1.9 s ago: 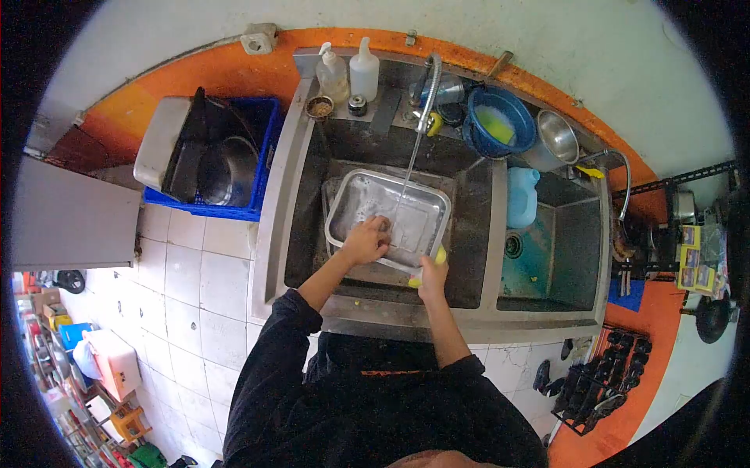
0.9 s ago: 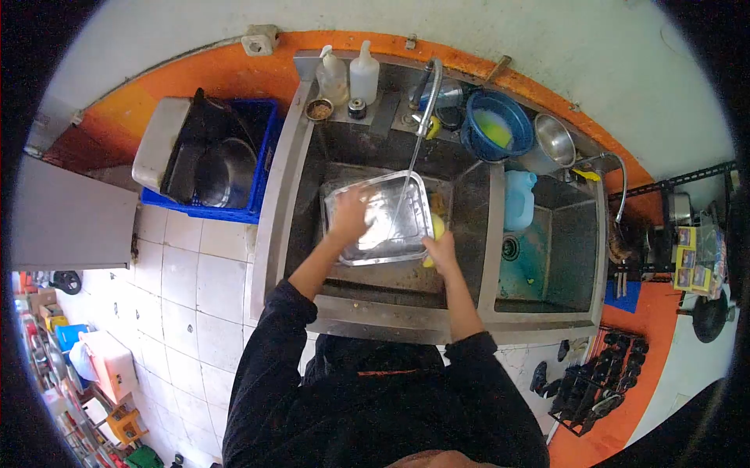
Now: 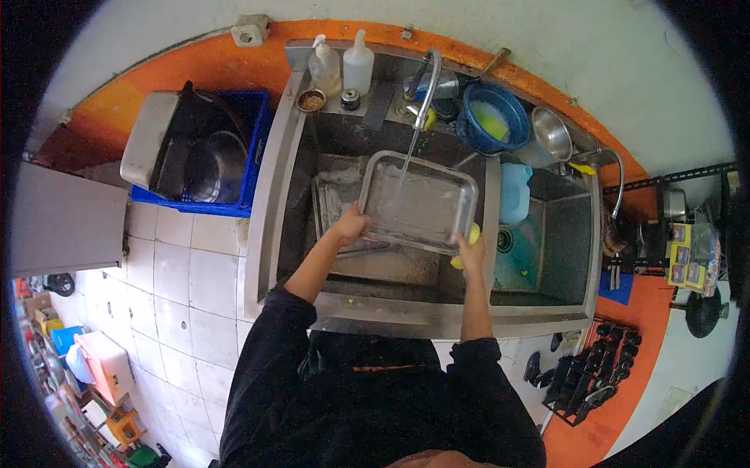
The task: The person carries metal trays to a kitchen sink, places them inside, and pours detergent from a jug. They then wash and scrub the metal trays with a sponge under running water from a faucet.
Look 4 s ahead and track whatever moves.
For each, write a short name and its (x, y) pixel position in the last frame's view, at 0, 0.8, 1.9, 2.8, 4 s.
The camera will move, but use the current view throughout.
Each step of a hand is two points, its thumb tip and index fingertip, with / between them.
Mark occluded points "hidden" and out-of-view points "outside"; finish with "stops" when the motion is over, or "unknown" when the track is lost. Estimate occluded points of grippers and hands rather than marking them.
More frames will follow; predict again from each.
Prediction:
small deep steel tray: (418, 202) (370, 200) (423, 210) (399, 218) (393, 232)
yellow sponge: (470, 240) (368, 221) (455, 259) (418, 274) (443, 269)
left hand: (372, 221)/(371, 207) (341, 241)/(332, 207) (380, 241)/(370, 233) (401, 244)/(366, 203) (354, 221)/(348, 211)
right hand: (459, 234)/(471, 229) (369, 227)/(372, 220) (471, 241)/(472, 244) (432, 255)/(432, 254) (448, 252)/(456, 250)

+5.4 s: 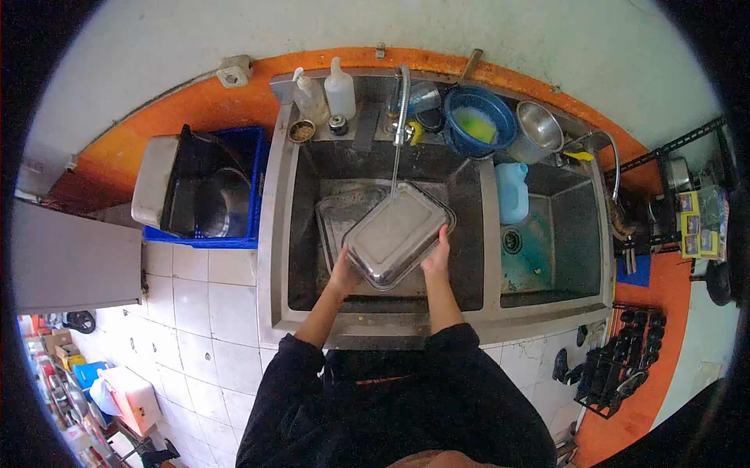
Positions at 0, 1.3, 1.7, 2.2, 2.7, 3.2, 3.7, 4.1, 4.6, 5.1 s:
small deep steel tray: (398, 234) (392, 220) (382, 226) (353, 245) (348, 239) (340, 227) (340, 227) hidden hidden hidden
wide shallow steel tray: hidden hidden hidden (378, 210) (395, 205) (414, 205) (407, 220) (350, 228) (341, 227) (348, 223)
yellow sponge: hidden (435, 244) (426, 250) (407, 232) (410, 227) (435, 207) (478, 228) (330, 228) (322, 238) (308, 221)
left hand: (349, 245)/(352, 245) (384, 272)/(391, 264) (359, 278)/(362, 273) (340, 281)/(344, 277) (348, 281)/(346, 278) (394, 236)/(393, 238) (355, 242)/(356, 239) (329, 284)/(325, 260) (321, 278)/(315, 251) (324, 273)/(320, 249)
right hand: (447, 224)/(427, 218) (421, 248)/(421, 243) (412, 244)/(421, 251) (405, 237)/(410, 236) (406, 231)/(414, 231) (431, 215)/(436, 211) (472, 225)/(472, 222) (334, 243)/(330, 231) (333, 244)/(329, 235) (315, 227)/(313, 222)

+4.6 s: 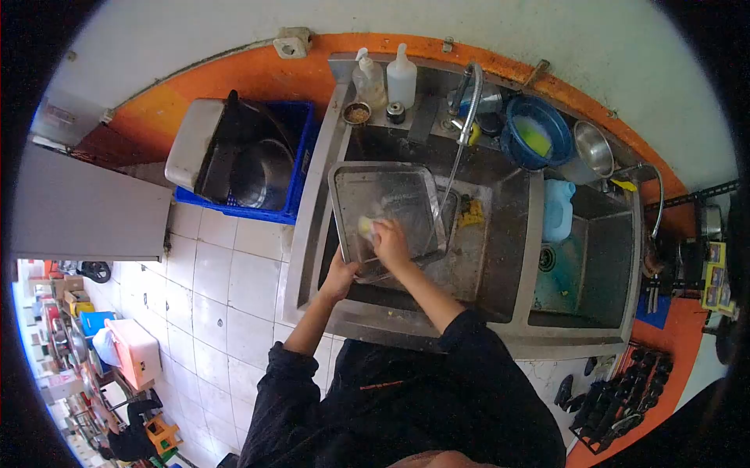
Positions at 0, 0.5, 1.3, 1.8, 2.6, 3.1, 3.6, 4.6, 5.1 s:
wide shallow steel tray: (388, 218) (395, 215) (387, 221) (379, 223) (367, 202) (380, 220) (382, 217) (382, 216) (366, 222)
yellow sponge: (367, 226) (356, 207) (347, 179) (361, 177) (349, 225) (341, 220) (339, 199) (366, 172) (378, 174)
left hand: (359, 267)/(357, 238) (363, 262)/(363, 237) (351, 273)/(347, 245) (346, 275)/(338, 245) (332, 233)/(343, 227) (349, 250)/(347, 226) (349, 247)/(347, 226) (346, 263)/(342, 245) (334, 275)/(326, 251)
right hand: (377, 234)/(374, 224) (363, 214)/(361, 208) (355, 189)/(355, 183) (367, 186)/(368, 177) (348, 244)/(347, 237) (346, 224)/(345, 220) (345, 204)/(345, 196) (361, 190)/(369, 179) (387, 184)/(387, 180)

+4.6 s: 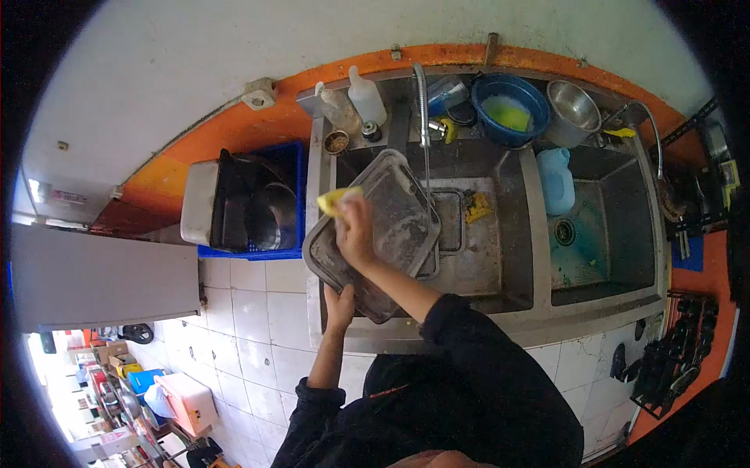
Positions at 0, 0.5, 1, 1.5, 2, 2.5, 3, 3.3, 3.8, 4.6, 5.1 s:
wide shallow steel tray: (373, 234) (358, 243) (355, 240) (364, 233) (368, 236) (373, 242) (356, 236) (354, 234) (354, 241) (337, 244) (391, 206)
yellow sponge: (337, 200) (357, 197) (362, 193) (320, 234) (336, 227) (326, 232) (349, 237) (338, 250) (367, 220) (404, 204) (395, 244)
left hand: (348, 285)/(342, 269) (338, 298)/(328, 277) (335, 294)/(328, 274) (341, 285)/(334, 265) (346, 285)/(340, 267) (346, 288)/(340, 269) (334, 284)/(327, 265) (333, 282)/(324, 265) (334, 287)/(328, 270) (309, 285)/(305, 272) (380, 238)/(375, 222)
right hand: (338, 216)/(341, 206) (368, 203)/(367, 200) (370, 199)/(369, 194) (329, 242)/(328, 236) (342, 233)/(342, 224) (329, 239)/(327, 234) (356, 245)/(354, 241) (352, 248)/(353, 245) (371, 224)/(371, 220) (398, 203)/(409, 194) (387, 251)/(398, 239)

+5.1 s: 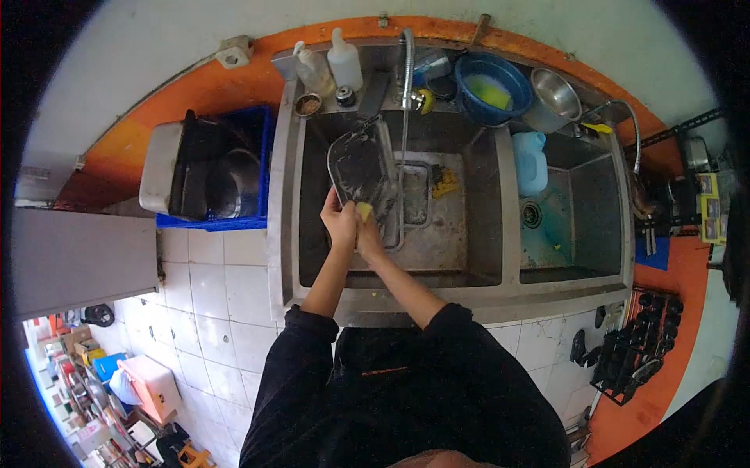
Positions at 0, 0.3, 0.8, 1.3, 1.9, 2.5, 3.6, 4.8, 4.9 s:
wide shallow steel tray: (362, 170) (378, 218) (411, 218) (373, 191) (360, 211) (368, 172) (372, 180) (352, 154) (352, 154)
rectangular steel tray: (412, 194) (412, 194) (412, 194) (412, 194) (412, 194) (412, 194) (416, 182) (383, 197) (370, 192)
yellow sponge: (363, 211) (404, 235) (468, 273) (433, 255) (382, 145) (389, 193) (431, 193) (457, 199) (449, 206)
left hand: (349, 202)/(345, 185) (384, 194)/(389, 182) (345, 188)/(356, 192) (308, 170)/(328, 171) (329, 213)/(336, 226) (326, 228)/(336, 237) (372, 222)/(366, 225) (340, 231)/(341, 227) (329, 221)/(329, 214)
right hand: (355, 218)/(366, 205) (400, 224)/(384, 215) (464, 238)/(455, 237) (418, 223)/(417, 235) (376, 158)/(378, 143) (386, 184)/(374, 181) (426, 196)/(435, 195) (450, 190)/(447, 188) (443, 189)/(444, 193)

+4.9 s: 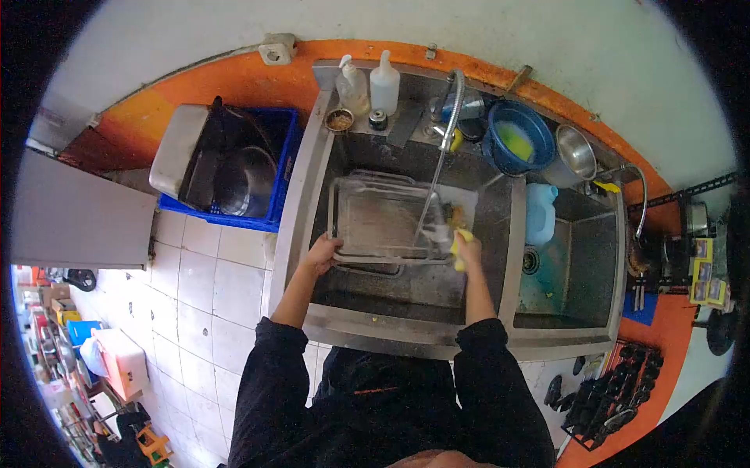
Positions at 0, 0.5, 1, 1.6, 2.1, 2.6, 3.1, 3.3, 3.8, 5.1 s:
rectangular steel tray: (390, 221) (354, 217) (332, 215) (318, 238) (324, 238) (330, 231) (355, 246) (350, 242) (347, 247) (452, 235)
yellow sponge: (461, 246) (394, 212) (356, 233) (367, 181) (349, 189) (321, 213) (283, 217) (325, 192) (381, 191) (499, 287)
left hand: (343, 241)/(343, 234) (335, 272)/(332, 244) (329, 276)/(319, 234) (319, 305)/(306, 253) (330, 309)/(316, 256) (320, 304)/(317, 272) (328, 311)/(328, 285) (326, 300)/(324, 272) (322, 307)/(318, 273) (401, 236)/(405, 235)
right hand: (457, 229)/(457, 233) (392, 218)/(397, 213) (355, 228)/(353, 220) (366, 187)/(371, 177) (343, 204)/(352, 181) (325, 232)/(328, 209) (292, 224)/(281, 205) (316, 207)/(310, 195) (381, 199)/(385, 195) (490, 278)/(494, 270)

